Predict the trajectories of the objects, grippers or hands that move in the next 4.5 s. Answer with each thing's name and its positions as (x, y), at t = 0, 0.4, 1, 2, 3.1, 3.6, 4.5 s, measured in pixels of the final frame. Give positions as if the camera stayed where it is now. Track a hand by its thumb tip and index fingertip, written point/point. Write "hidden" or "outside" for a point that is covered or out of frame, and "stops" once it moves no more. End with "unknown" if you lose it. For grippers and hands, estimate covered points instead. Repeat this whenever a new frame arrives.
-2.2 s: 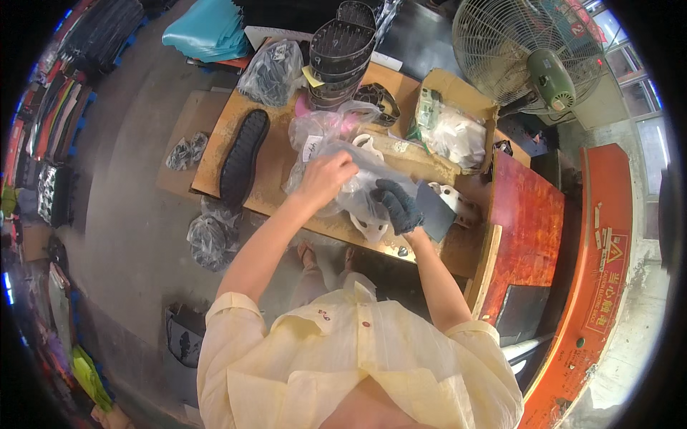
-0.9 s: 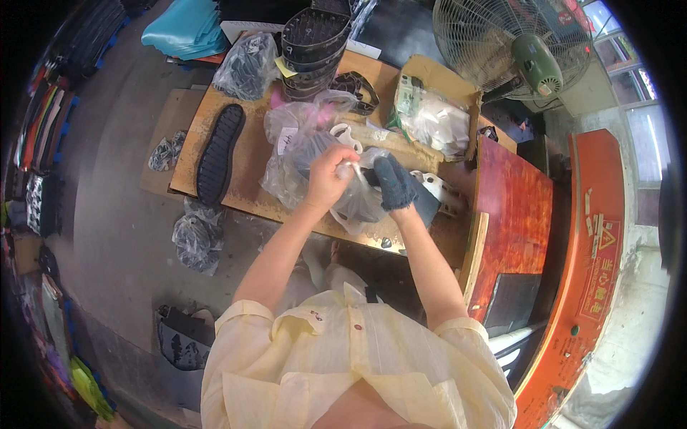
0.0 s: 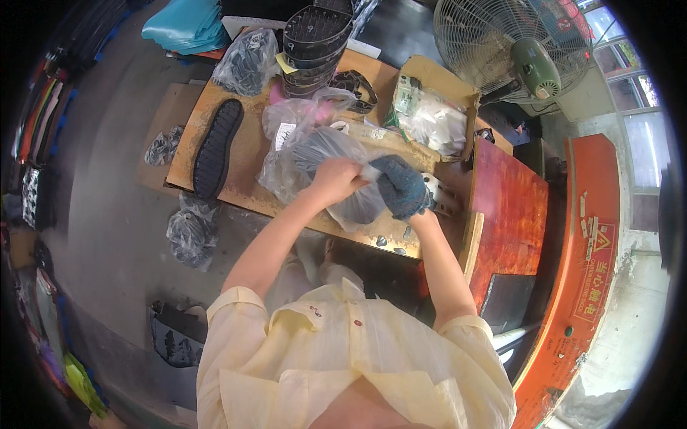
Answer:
clear plastic bag of dark insoles: (335, 172) (335, 174) (328, 174) (328, 174) (275, 155) stops
left hand: (359, 184)/(360, 175) (348, 175)/(344, 175) (344, 167)/(351, 163) (317, 224)/(298, 197) (330, 217)/(334, 209) (434, 345)/(439, 343) (443, 354)/(451, 350)
right hand: (377, 178)/(373, 163) (369, 199)/(371, 183) (353, 174)/(348, 161) (349, 148)/(344, 140) (450, 328)/(456, 319) outside outside

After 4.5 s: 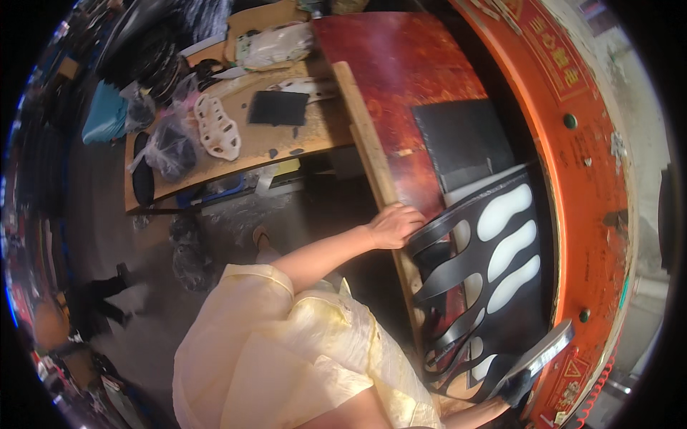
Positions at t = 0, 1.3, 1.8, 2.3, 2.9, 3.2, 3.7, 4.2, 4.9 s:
large sole-shaped cutting die: (143, 172) (143, 172) (143, 167) (143, 165) (166, 205) (290, 300) (430, 395) (485, 365) (520, 308)
small blue sole-shaped cutting die: (537, 359) (226, 104) (244, 113) stops
black sheet with sole-shaped cutouts: (494, 279) (494, 279) (494, 279) (494, 279) (494, 279) (494, 279) (494, 279) (502, 269) (486, 263)
left hand: (414, 237)/(423, 227) (194, 257)/(194, 254) (188, 302)/(189, 299) (155, 282)/(157, 281) (150, 198)/(152, 194) (253, 209)/(260, 204) (431, 206)/(436, 184) (497, 195)/(498, 193) (411, 176)/(409, 176)
right hand: (528, 365)/(543, 356) (202, 121)/(207, 109) (143, 192)/(154, 161) (143, 184)/(152, 158) (175, 239)/(194, 209) (279, 342)/(320, 293) (402, 417)/(434, 391) (475, 376)/(485, 358) (508, 307)/(521, 307)

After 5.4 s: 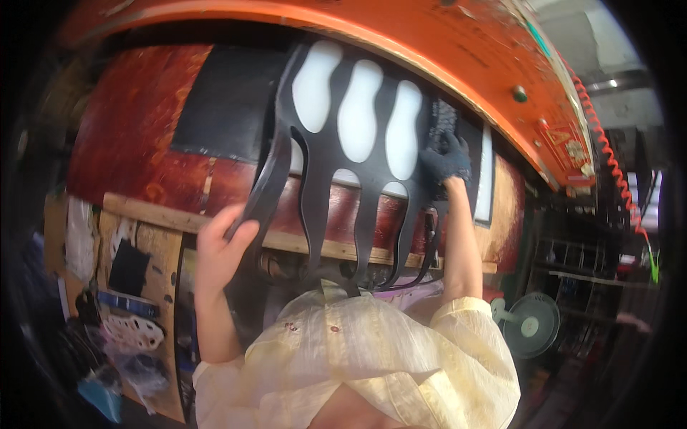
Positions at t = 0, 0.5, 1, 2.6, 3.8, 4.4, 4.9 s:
large sole-shaped cutting die: (440, 142) (446, 156) (434, 155) hidden (417, 66) (417, 66) (444, 72)
black sheet with sole-shaped cutouts: (365, 172) (355, 166) (352, 165) (377, 128) (374, 81) (361, 107) (364, 125)
black marker pen: (440, 248) (440, 248) (440, 248) (440, 248) (177, 120) hidden hidden
red sliding board with wooden edge: (311, 188) (311, 188) (311, 188) (371, 126) (319, 84) (288, 128) (325, 146)
left hand: (249, 229)/(248, 210) (257, 216)/(233, 193) (255, 209)/(234, 190) (313, 131)/(299, 103) (331, 130)/(313, 105) (318, 187)/(301, 159) (288, 174)/(281, 169)
right hand: (429, 151)/(451, 134) (446, 180)/(468, 168) (435, 187)/(458, 179) (414, 228)/(409, 229) (226, 120)/(227, 106) (402, 138)/(406, 127) (414, 120)/(446, 104)

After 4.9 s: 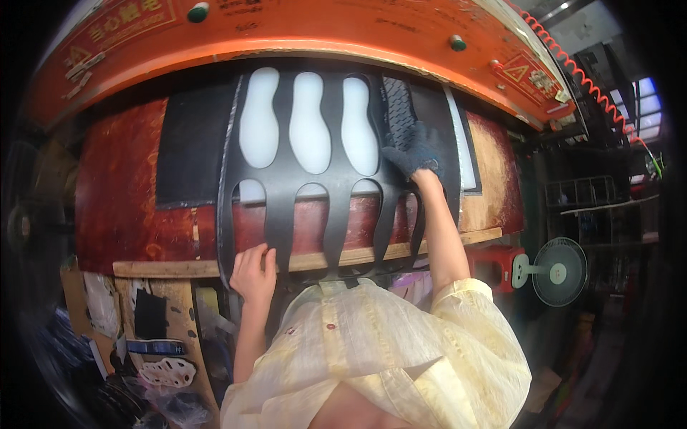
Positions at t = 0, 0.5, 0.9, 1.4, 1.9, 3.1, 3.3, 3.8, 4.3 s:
large sole-shaped cutting die: (399, 123) (434, 109) (438, 108) (429, 106) (414, 108) hidden hidden (418, 99) (414, 117)
black sheet with sole-shaped cutouts: (333, 177) (341, 184) (342, 185) (341, 186) (318, 164) (325, 113) (325, 113) (324, 124) (324, 193)
red sliding board with wooden edge: (301, 204) (311, 212) (311, 212) (308, 214) (296, 198) (315, 121) (315, 122) (299, 157) (298, 218)
left hand: (272, 249)/(265, 246) (275, 256)/(265, 254) (281, 260)/(267, 260) (283, 257)/(269, 259) (267, 230)/(256, 232) (247, 127)/(235, 140) (250, 135)/(236, 147) (260, 198)/(249, 204) (266, 268)/(257, 269)
right hand: (385, 151)/(418, 120) (442, 135)/(433, 117) (432, 140)/(444, 120) (418, 133)/(435, 115) (429, 98)/(437, 96) (382, 139)/(391, 136) (381, 143)/(391, 140) (409, 180)/(413, 181) (402, 135)/(435, 107)

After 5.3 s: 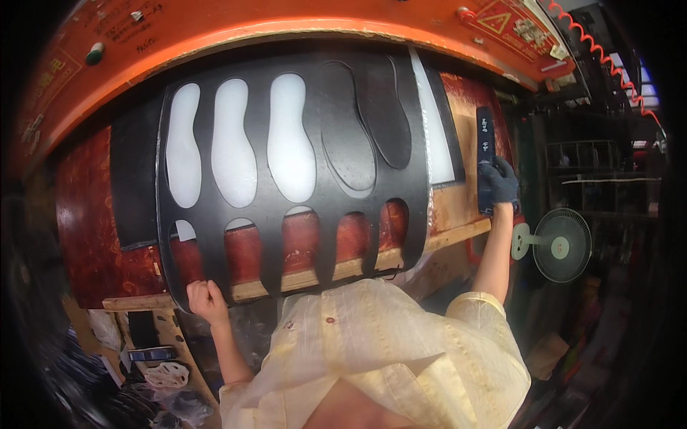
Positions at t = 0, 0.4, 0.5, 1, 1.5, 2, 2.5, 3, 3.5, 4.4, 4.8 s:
large sole-shaped cutting die: (486, 159) (483, 172) stops
black sheet with sole-shaped cutouts: (301, 204) (301, 204) (301, 204) (309, 194) (306, 198) (299, 206) (294, 211) (301, 212) (291, 201) (269, 187) (294, 195)
black cut insole: (384, 113) (384, 113) (384, 113) (388, 109) (322, 89) (262, 136) (302, 131) (307, 130) (294, 113) (89, 239) (89, 239)
black cut insole: (346, 129) (346, 129) (346, 129) (346, 129) (346, 129) (346, 129) (346, 129) (330, 134) (321, 113) (86, 260) (86, 260)
left hand: (210, 280)/(210, 284) (256, 215)/(246, 208) (318, 207)/(312, 188) (394, 165)/(382, 132) (272, 119)/(271, 116) (270, 190)/(280, 165) (326, 205)/(332, 160) (325, 201)/(335, 152) (282, 153)/(297, 137) (158, 259)/(156, 256) (187, 306)/(183, 299)
right hand: (484, 167)/(491, 156) (455, 184)/(459, 181) (436, 194)/(431, 192) (428, 148)/(412, 139) (416, 139)/(400, 135) (411, 147)/(379, 150) (401, 154)/(366, 159) (403, 160)/(367, 165) (401, 157)/(371, 161) (412, 159)/(404, 160) (449, 174)/(447, 174)

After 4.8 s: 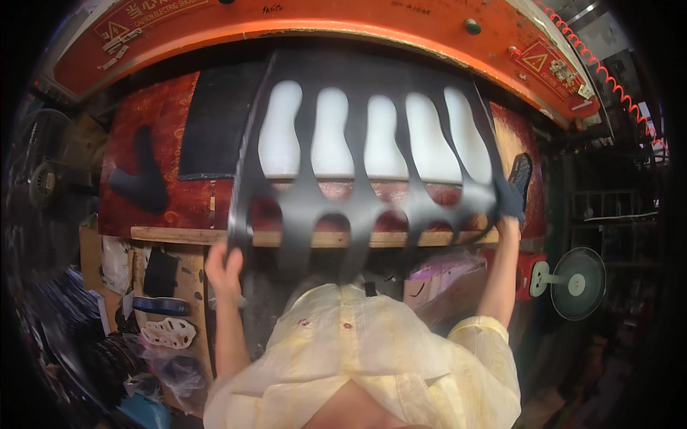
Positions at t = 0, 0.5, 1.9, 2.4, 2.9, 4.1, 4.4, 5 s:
large sole-shaped cutting die: (520, 182) (520, 182) (440, 118) (316, 83) (320, 83) hidden hidden hidden
black sheet with sole-shaped cutouts: (365, 177) (377, 152) (360, 144) (367, 134) (357, 133) (397, 119) stops
red sliding board with wooden edge: (327, 188) (327, 188) (327, 188) (327, 188) (301, 166) (361, 154) (361, 147) (341, 151)
left hand: (236, 251)/(234, 244) (262, 239)/(248, 232) (297, 206)/(280, 194) (305, 211)/(287, 190) (298, 202)/(293, 186) (320, 108)/(313, 110) (319, 108)/(312, 107) (317, 140)/(307, 137)
right hand: (495, 183)/(493, 185) (491, 204)/(486, 212) (446, 135)/(444, 112) (308, 114)/(334, 79) (308, 105)/(334, 73) (432, 149)/(447, 134) (429, 144)/(443, 137) (435, 150)/(447, 147)

